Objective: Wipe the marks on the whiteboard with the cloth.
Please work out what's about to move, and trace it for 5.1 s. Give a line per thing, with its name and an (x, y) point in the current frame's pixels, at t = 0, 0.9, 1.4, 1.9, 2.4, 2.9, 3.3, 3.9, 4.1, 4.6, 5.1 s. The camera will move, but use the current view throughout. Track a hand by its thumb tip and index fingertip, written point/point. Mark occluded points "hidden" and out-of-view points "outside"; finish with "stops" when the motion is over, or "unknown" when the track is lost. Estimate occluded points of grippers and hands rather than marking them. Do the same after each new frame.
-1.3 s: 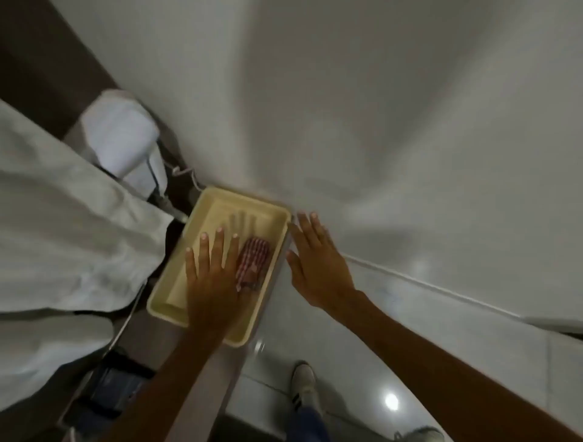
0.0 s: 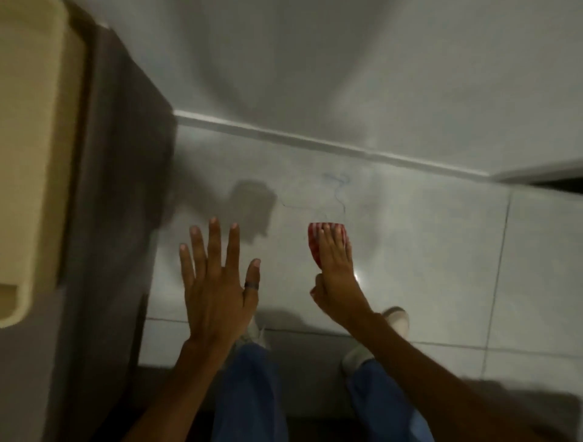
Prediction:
red and white checked cloth: (327, 246) (345, 238) (339, 222) (336, 204) (325, 187) (296, 198) (289, 212) (333, 234) (340, 228) (320, 263) (370, 233)
left hand: (257, 260)/(229, 221) (282, 229)/(272, 208) stops
right hand: (322, 278)/(324, 226) (330, 231)/(342, 212) (326, 213)/(336, 193) (326, 196)/(335, 176) (316, 178)/(325, 157) (283, 193)/(283, 171) (278, 209)/(276, 188) (328, 229)/(337, 211) (339, 217)/(359, 211) (311, 271)/(305, 252) (362, 227)/(369, 208)

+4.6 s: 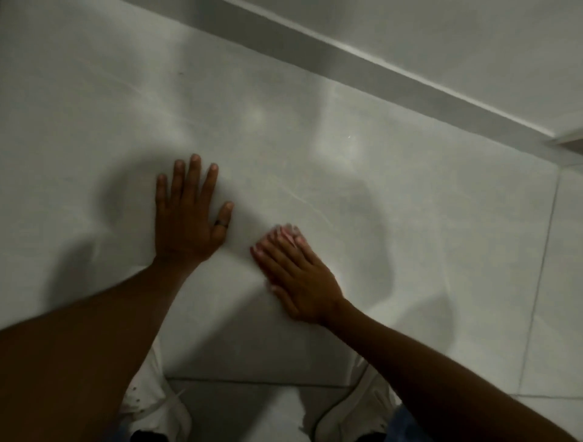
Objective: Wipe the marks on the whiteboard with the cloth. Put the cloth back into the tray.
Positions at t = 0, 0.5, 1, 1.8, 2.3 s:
red and white checked cloth: (289, 265) (378, 215) (313, 125) (268, 251) hidden
left hand: (226, 200)/(207, 159) (227, 200)/(208, 160) (225, 200)/(206, 161) (221, 201)/(205, 196) unknown
right hand: (273, 279)/(265, 244) (361, 209)/(373, 179) (287, 118)/(307, 84) (256, 223)/(266, 199) unknown

